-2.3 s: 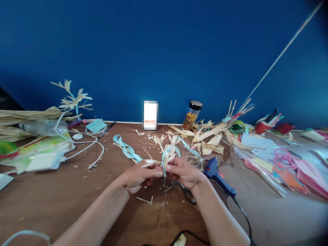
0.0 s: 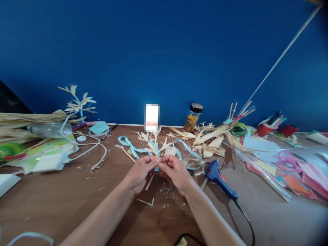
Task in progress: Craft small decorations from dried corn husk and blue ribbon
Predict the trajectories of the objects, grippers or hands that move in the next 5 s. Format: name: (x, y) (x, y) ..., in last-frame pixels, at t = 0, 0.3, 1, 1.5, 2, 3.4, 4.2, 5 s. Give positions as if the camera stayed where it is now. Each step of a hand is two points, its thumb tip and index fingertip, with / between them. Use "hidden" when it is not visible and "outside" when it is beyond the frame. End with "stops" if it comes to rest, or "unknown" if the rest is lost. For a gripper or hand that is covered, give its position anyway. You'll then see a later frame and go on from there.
corn husk flower sprig with blue-wrapped stem: (157, 152) (158, 153) (158, 152) (159, 152) (158, 152) (160, 152) (166, 150) (166, 150)
left hand: (162, 159)/(158, 164) (162, 160)/(161, 162) (162, 160)/(160, 164) (162, 160)/(161, 163) (161, 160)/(159, 164) (161, 160)/(163, 163) (157, 158)/(158, 155) (159, 158)/(157, 159)
right hand: (158, 164)/(161, 164) (161, 161)/(165, 163) (161, 161)/(159, 163) (162, 161)/(162, 165) (161, 162)/(162, 166) (160, 162)/(160, 158) (165, 157)/(166, 157) (165, 157)/(166, 156)

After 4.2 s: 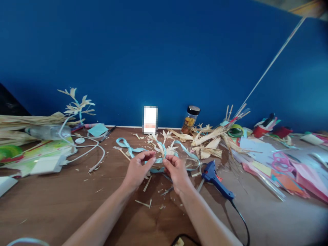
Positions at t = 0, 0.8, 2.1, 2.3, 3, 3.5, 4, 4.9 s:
left hand: (155, 159)/(156, 157) (156, 160)/(155, 160) (163, 166)/(161, 168) (157, 159)/(155, 161) (155, 157)/(157, 156) (155, 156)/(156, 154) (158, 161)/(158, 164) (155, 160)/(158, 157)

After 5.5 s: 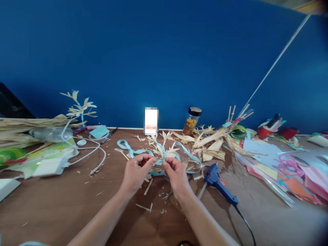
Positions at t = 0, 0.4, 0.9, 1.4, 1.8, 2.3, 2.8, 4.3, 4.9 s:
corn husk flower sprig with blue-wrapped stem: (163, 152) (157, 153) (156, 155) (156, 155) (156, 155) (156, 157) (155, 158) (158, 158) (161, 155)
left hand: (156, 159)/(155, 158) (157, 160)/(157, 161) (156, 159)/(156, 161) (157, 160)/(157, 163) (158, 162)/(158, 162) (159, 164)/(156, 163) (159, 165)/(157, 163) (158, 165)/(163, 165) (160, 163)/(161, 161)
right hand: (163, 162)/(163, 161) (159, 166)/(158, 166) (160, 164)/(156, 164) (158, 167)/(157, 172) (158, 165)/(158, 171) (158, 166)/(156, 170) (159, 167)/(156, 168) (159, 164)/(158, 168) (162, 162)/(161, 161)

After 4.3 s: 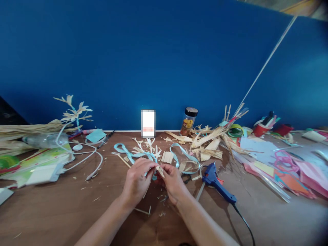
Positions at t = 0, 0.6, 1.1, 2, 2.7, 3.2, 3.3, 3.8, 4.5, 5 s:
right hand: (156, 166)/(155, 170) (158, 164)/(158, 163) (158, 165)/(163, 164) (157, 166)/(162, 164) (158, 165)/(159, 164) (159, 164)/(159, 164) (160, 163)/(159, 163) (161, 164)/(161, 167) stops

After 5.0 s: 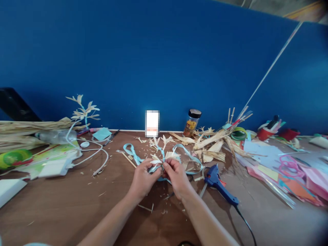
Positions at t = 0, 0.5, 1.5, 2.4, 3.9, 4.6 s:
right hand: (163, 163)/(163, 165) (164, 162)/(162, 164) (162, 165)/(164, 165) (163, 163)/(164, 163) (168, 149)/(168, 150) (167, 161)/(167, 159)

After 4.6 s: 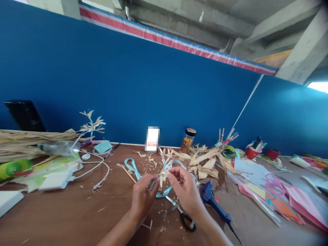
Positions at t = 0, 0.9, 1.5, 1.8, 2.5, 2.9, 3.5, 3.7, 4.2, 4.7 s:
corn husk flower sprig with blue-wrapped stem: (165, 172) (166, 171) (167, 172) (167, 172) (167, 172) (164, 171) (167, 175) (171, 181) (172, 188) (170, 191)
left hand: (159, 180)/(160, 181) (160, 182)/(162, 180) (162, 181)/(163, 180) (161, 182)/(163, 180) (162, 183)/(164, 181) (160, 179)/(160, 180) (162, 181)/(163, 182) (165, 184)/(165, 187) (163, 187)/(166, 188) (164, 189)/(167, 189)
right hand: (170, 174)/(168, 173) (167, 178)/(164, 180) (167, 176)/(167, 183) (168, 176)/(167, 181) (167, 173)/(167, 182) (165, 174)/(161, 182) (177, 172)/(175, 172) (178, 172)/(173, 172) (178, 176)/(177, 180) (170, 178)/(170, 180)

